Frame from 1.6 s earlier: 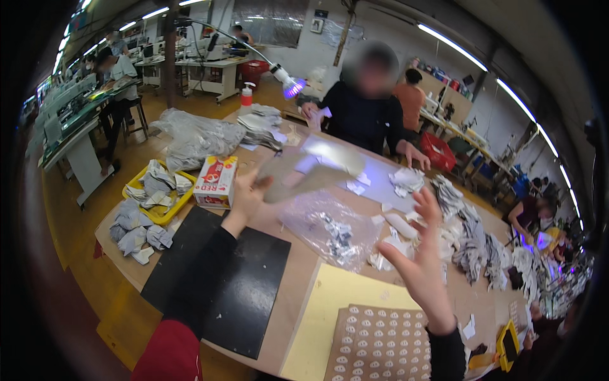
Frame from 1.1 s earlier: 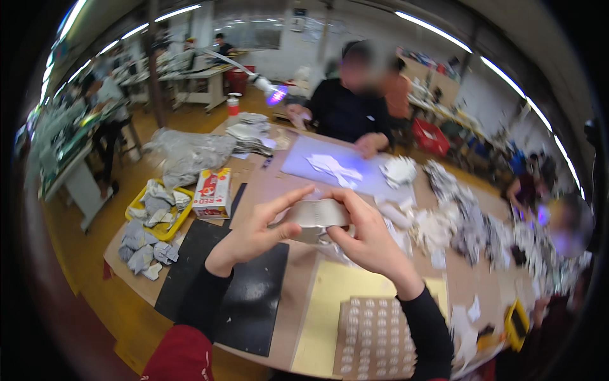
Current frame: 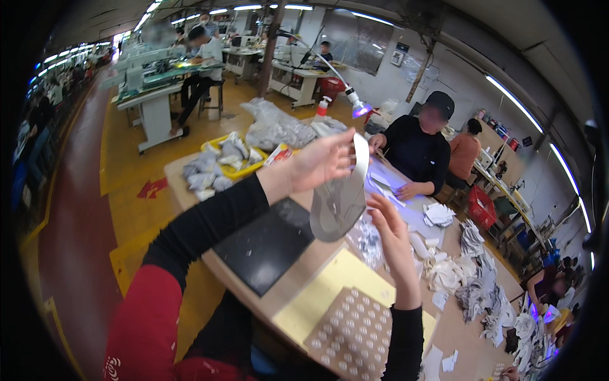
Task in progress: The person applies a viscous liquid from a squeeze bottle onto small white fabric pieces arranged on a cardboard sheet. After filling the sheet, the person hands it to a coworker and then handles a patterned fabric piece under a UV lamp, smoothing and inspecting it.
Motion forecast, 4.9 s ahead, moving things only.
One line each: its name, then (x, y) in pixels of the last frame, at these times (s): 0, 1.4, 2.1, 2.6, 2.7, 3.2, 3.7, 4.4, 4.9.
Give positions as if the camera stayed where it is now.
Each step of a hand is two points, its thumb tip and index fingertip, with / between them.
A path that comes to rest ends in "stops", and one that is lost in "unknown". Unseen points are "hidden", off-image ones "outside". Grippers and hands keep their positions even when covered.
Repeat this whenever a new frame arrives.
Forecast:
grey and white fabric shoe upper: (339, 198) (357, 167) (355, 172) (357, 169) (356, 170) (353, 162) (348, 153) (363, 145) (362, 148)
yellow patterned template with slots: hidden (379, 171) (379, 171) (379, 171) (379, 171) (379, 171) (379, 171) (378, 150) (361, 153)
left hand: (353, 130)/(367, 141) (358, 143)/(366, 148) (359, 153)/(364, 157) (363, 152)/(362, 149) (359, 151)/(357, 149) (350, 143)/(352, 144) (343, 142)/(344, 148) (365, 138)/(369, 148) (363, 148)/(365, 151)
right hand: (376, 211)/(372, 198) (347, 209)/(353, 205) (347, 207)/(353, 203) (348, 207)/(354, 202) (348, 207)/(354, 202) (346, 207)/(352, 203) (379, 186)/(382, 185) (379, 150)/(379, 143) (376, 149)/(376, 147)

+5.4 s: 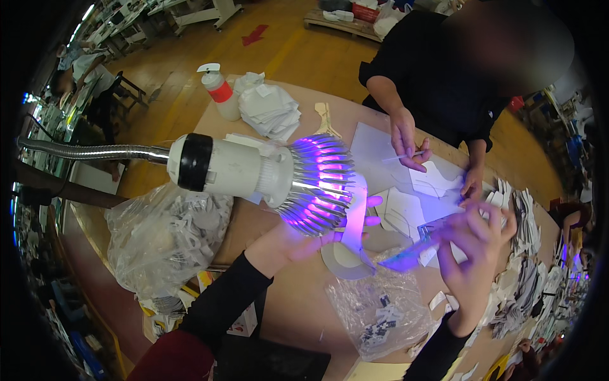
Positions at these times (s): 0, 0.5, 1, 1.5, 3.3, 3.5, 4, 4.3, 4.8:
grey and white fabric shoe upper: (352, 233) (348, 258) (356, 236) (351, 221) (336, 257) (335, 259) (352, 252) (352, 251) (333, 278)
yellow patterned template with slots: (411, 251) (358, 218) (404, 205) (370, 236) (344, 293) (342, 296) (347, 315) (346, 316) (343, 313)
left hand: (345, 191)/(364, 187) (353, 208)/(369, 203) (353, 221)/(360, 196) (358, 211)/(361, 189) (338, 230)/(345, 221) (339, 235)/(345, 226) (348, 264)/(357, 257) (348, 263)/(358, 257) (329, 246)/(341, 233)
right hand: (449, 242)/(447, 236) (376, 193)/(369, 184) (445, 202)/(437, 190) (362, 279)/(362, 251) (351, 262)/(344, 265) (350, 264)/(341, 267) (361, 277)/(350, 285) (362, 277)/(350, 284) (353, 277)/(343, 272)

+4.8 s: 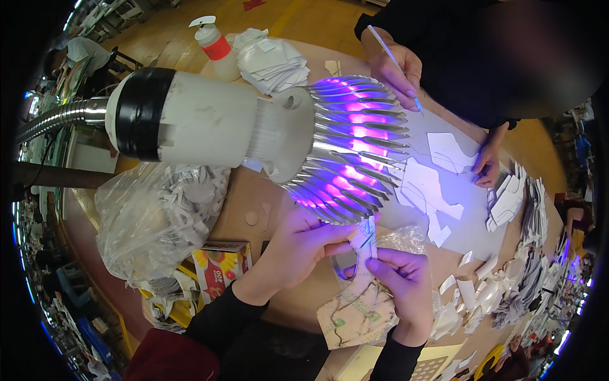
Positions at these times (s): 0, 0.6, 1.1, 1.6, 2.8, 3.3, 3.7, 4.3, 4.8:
grey and white fabric shoe upper: (346, 262) (355, 254) (344, 254) (357, 224) (352, 208) (352, 209) (349, 212) (359, 200) (356, 209)
yellow patterned template with slots: (357, 305) (365, 297) (353, 291) (359, 291) (366, 257) (364, 258) (361, 260) stops
left hand: (343, 224)/(356, 209) (361, 210)/(376, 197) (339, 212)/(356, 196) (357, 208)/(368, 192) (361, 162)/(370, 160) (356, 162)/(367, 158) (350, 159)/(355, 148) (369, 167)/(378, 161) (370, 167)/(380, 159)
right hand: (370, 262)/(357, 255) (380, 257)/(372, 245) (361, 260)/(354, 249) (371, 253)/(363, 242) (387, 218)/(376, 197) (386, 218)/(375, 197) (386, 220)/(389, 190) (385, 226)/(390, 194) (385, 221)/(384, 195)

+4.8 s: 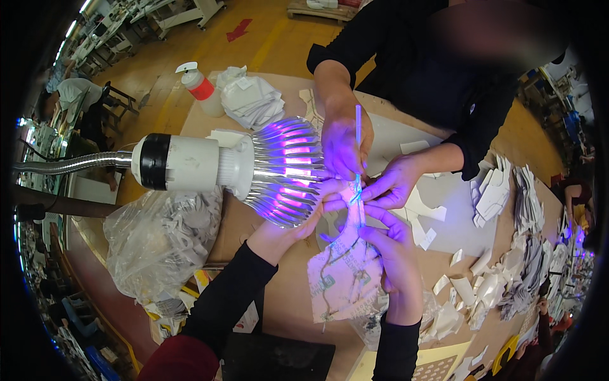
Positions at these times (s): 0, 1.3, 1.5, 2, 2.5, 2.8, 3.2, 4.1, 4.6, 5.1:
grey and white fabric shoe upper: (332, 221) (331, 221) (332, 221) (331, 220) (328, 224) (330, 221) (332, 208) (315, 192) (311, 193) (318, 193)
yellow patterned template with slots: (344, 270) (344, 269) (345, 269) (344, 267) (342, 268) (343, 267) (339, 264) (328, 243) stops
left hand: (340, 183)/(349, 175) (333, 184)/(348, 175) (338, 185)/(346, 172) (336, 181)/(346, 175) (322, 176)/(330, 168) (330, 178)/(340, 173) (330, 175)/(341, 170) (328, 209)/(330, 211) (324, 213)/(321, 215) (320, 220)/(322, 215)
right hand: (360, 229)/(359, 207) (361, 229)/(358, 207) (362, 230)/(359, 206) (361, 227)/(357, 205) (359, 228)/(356, 207) (360, 228)/(356, 207) (355, 226)/(352, 204) (349, 233)/(346, 220) (353, 243)/(344, 243) (349, 249)/(342, 240)

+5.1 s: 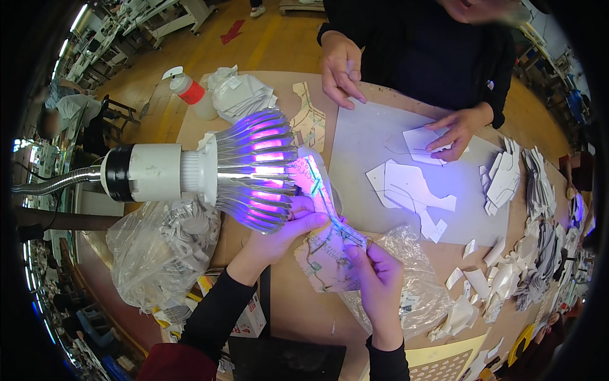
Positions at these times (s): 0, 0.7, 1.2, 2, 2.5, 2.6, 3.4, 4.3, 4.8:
grey and white fabric shoe upper: (314, 190) (319, 184) (345, 287) (342, 288) (345, 290) (345, 289) hidden hidden hidden
left hand: (318, 219)/(321, 213) (338, 191)/(339, 194) (323, 189)/(328, 189) (319, 192)/(321, 191) (322, 194)/(326, 190) (324, 196)/(326, 192) (327, 205)/(322, 195) (326, 205)/(319, 192) (329, 210)/(326, 196)
right hand: (350, 249)/(344, 239) (366, 221)/(353, 214) (364, 220)/(354, 218) (364, 221)/(354, 221) (366, 223)/(359, 225) (366, 223)/(357, 224) (360, 231)/(349, 225) (361, 235)/(349, 233) (361, 235)/(350, 232)

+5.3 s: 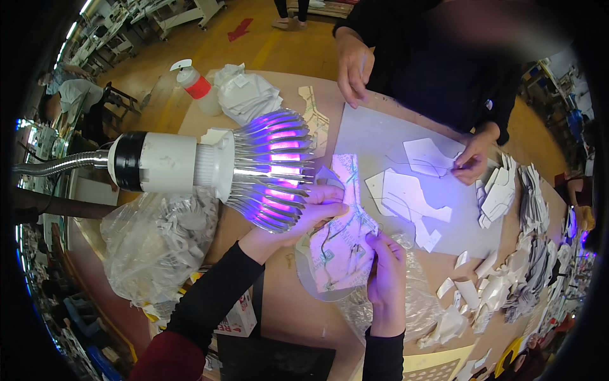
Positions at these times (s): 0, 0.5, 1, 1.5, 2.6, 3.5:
grey and white fabric shoe upper: (308, 257) (313, 260) (317, 261) (316, 262) (314, 261) (315, 302)
yellow patterned template with slots: (344, 240) (355, 236) (359, 231) (356, 234) (353, 243) (386, 291)
left hand: (345, 210)/(342, 212) (359, 208)/(360, 209) (364, 206)/(368, 204) (360, 205)/(362, 201) (352, 196)/(353, 187) (319, 296)/(325, 280)
right hand: (370, 236)/(359, 227) (378, 233)/(372, 223) (361, 234)/(361, 223) (359, 233)/(360, 222) (358, 233)/(359, 224) (400, 297)/(403, 284)

